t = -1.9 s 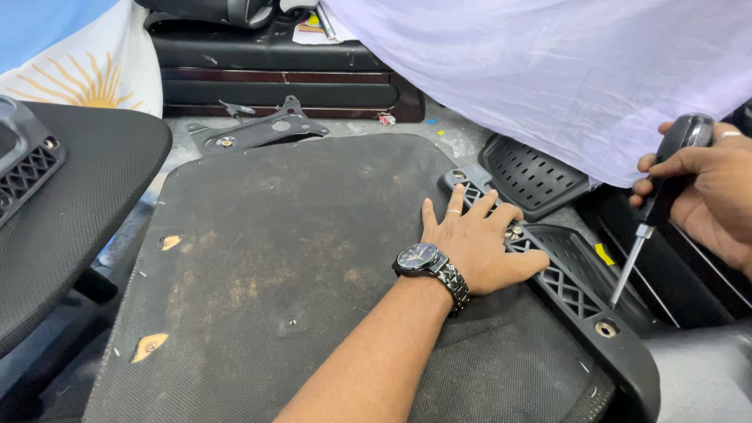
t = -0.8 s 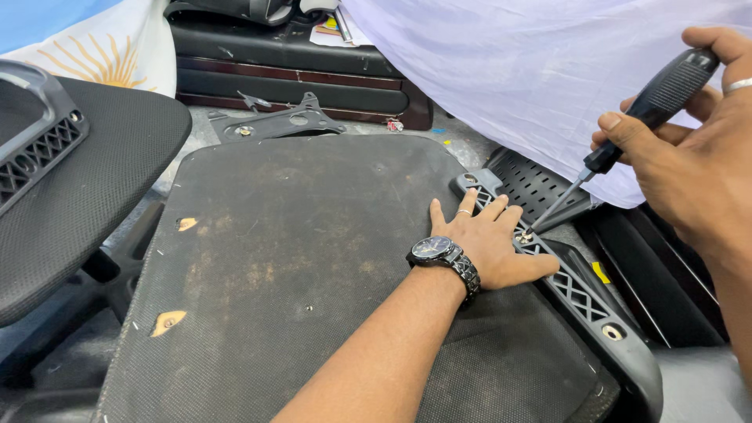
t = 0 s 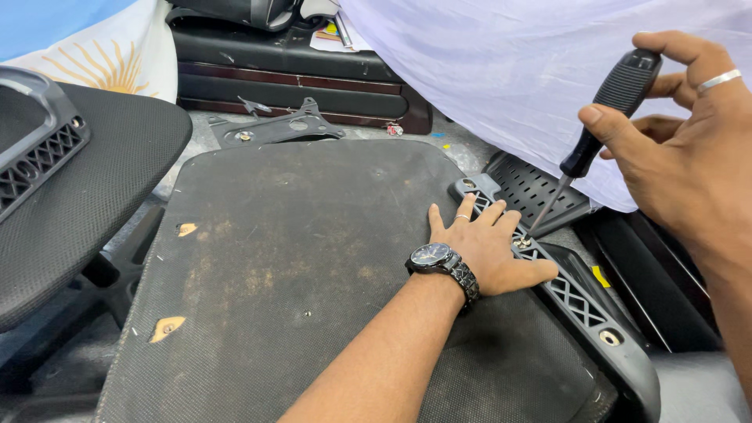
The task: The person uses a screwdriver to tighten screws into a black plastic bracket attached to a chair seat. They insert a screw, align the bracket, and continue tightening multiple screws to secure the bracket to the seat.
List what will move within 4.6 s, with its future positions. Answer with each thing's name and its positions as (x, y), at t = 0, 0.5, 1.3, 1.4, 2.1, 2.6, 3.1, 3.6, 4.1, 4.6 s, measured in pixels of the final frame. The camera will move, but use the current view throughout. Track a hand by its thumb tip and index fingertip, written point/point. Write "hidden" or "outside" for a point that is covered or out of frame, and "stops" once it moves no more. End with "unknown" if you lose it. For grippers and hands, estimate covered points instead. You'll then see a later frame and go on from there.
black-handled screwdriver: (589, 143) (589, 143) (592, 145) (586, 145) (581, 145) (569, 144) (577, 145) (575, 145) (571, 147) (577, 149)
right hand: (597, 120)/(651, 50) (606, 117)/(657, 62) (603, 109)/(666, 59) (613, 96)/(655, 60) (603, 93)/(647, 54) (596, 86)/(633, 53) (600, 81)/(636, 56) (599, 86)/(629, 49) (582, 91)/(629, 66) (603, 101)/(630, 61)

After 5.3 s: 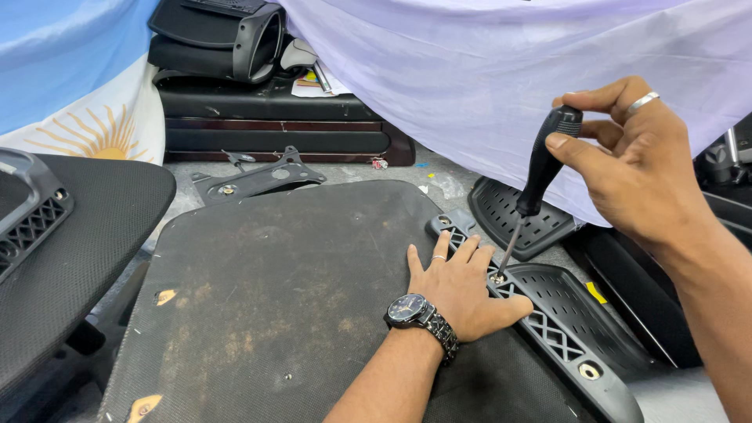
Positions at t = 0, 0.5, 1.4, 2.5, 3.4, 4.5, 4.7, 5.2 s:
right hand: (552, 143)/(574, 108) (544, 157)/(584, 116) (547, 143)/(588, 115) (550, 146)/(577, 106) (549, 126)/(579, 108) (546, 128)/(572, 100) (547, 137)/(581, 108) (544, 144)/(556, 102)

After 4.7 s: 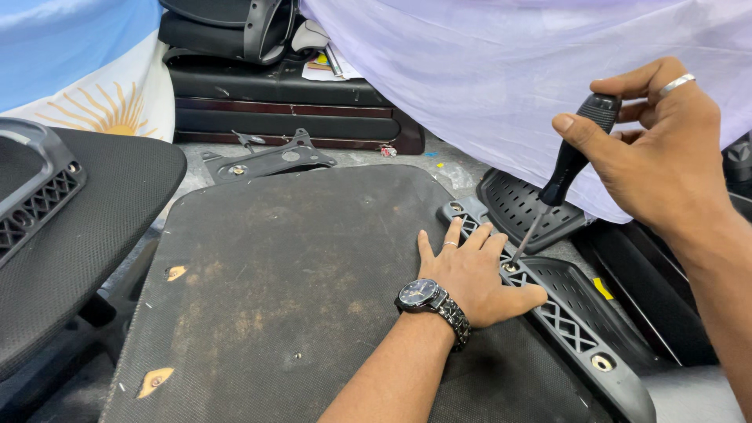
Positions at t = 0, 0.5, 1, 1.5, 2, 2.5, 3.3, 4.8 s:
right hand: (569, 126)/(607, 97) (569, 132)/(583, 88) (552, 135)/(591, 94) (572, 131)/(592, 90) (559, 128)/(600, 86) (562, 129)/(595, 87) (567, 122)/(611, 94) (567, 125)/(594, 92)

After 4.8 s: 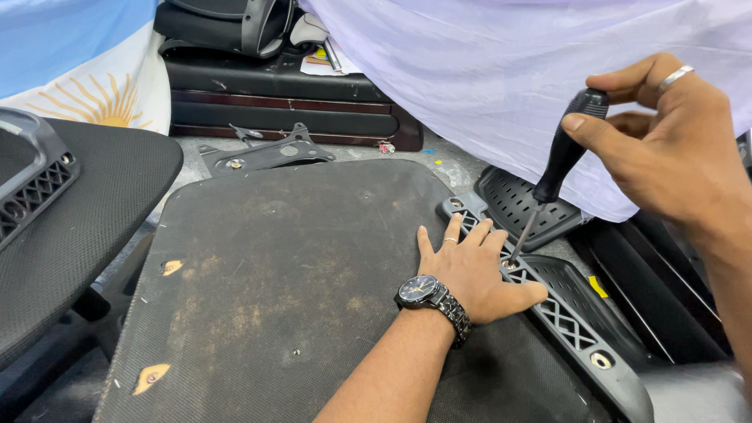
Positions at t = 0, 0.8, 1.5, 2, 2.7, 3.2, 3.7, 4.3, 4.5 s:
right hand: (570, 122)/(597, 89) (577, 115)/(599, 87) (556, 115)/(593, 82) (565, 118)/(611, 85) (560, 129)/(606, 88) (559, 122)/(604, 86) (569, 130)/(619, 93) (573, 115)/(608, 89) (568, 128)/(614, 93)

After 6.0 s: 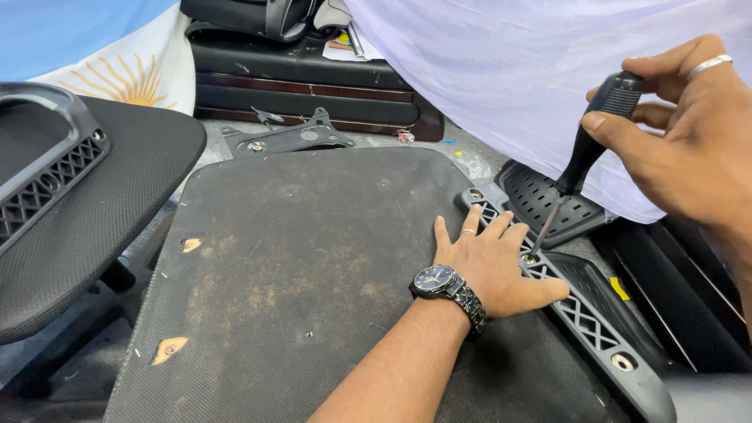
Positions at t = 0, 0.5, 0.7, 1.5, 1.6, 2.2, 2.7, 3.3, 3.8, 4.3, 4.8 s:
right hand: (589, 115)/(640, 73) (596, 104)/(647, 68) (605, 116)/(663, 79) (590, 117)/(656, 79) (589, 117)/(654, 75) (602, 121)/(656, 75) (596, 132)/(655, 82) (593, 126)/(649, 67) (598, 121)/(651, 69) (598, 119)/(652, 66) (604, 119)/(653, 73)

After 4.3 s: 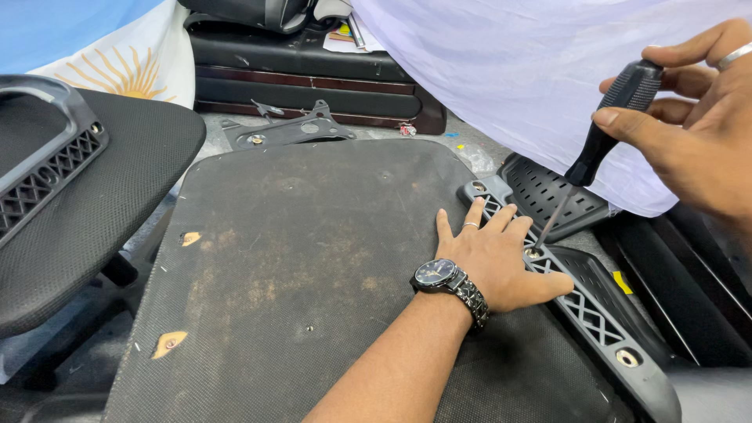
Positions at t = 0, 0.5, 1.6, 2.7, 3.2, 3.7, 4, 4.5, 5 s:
black-handled screwdriver: (592, 155) (594, 156) (597, 155) (599, 156) (601, 159) (595, 159) (600, 159) (600, 160) (685, 163)
left hand: (567, 289)/(523, 219) (568, 291)/(524, 221) (570, 290)/(523, 219) (569, 290)/(523, 219) (570, 290)/(524, 220) (568, 291)/(524, 219) (568, 291)/(524, 222) (566, 290)/(521, 220) (568, 285)/(509, 206)
right hand: (608, 110)/(665, 54) (613, 109)/(666, 62) (609, 100)/(665, 65) (623, 108)/(679, 58) (607, 106)/(681, 69) (604, 115)/(673, 71) (610, 116)/(680, 74) (608, 115)/(680, 75) (727, 97)/(748, 68)

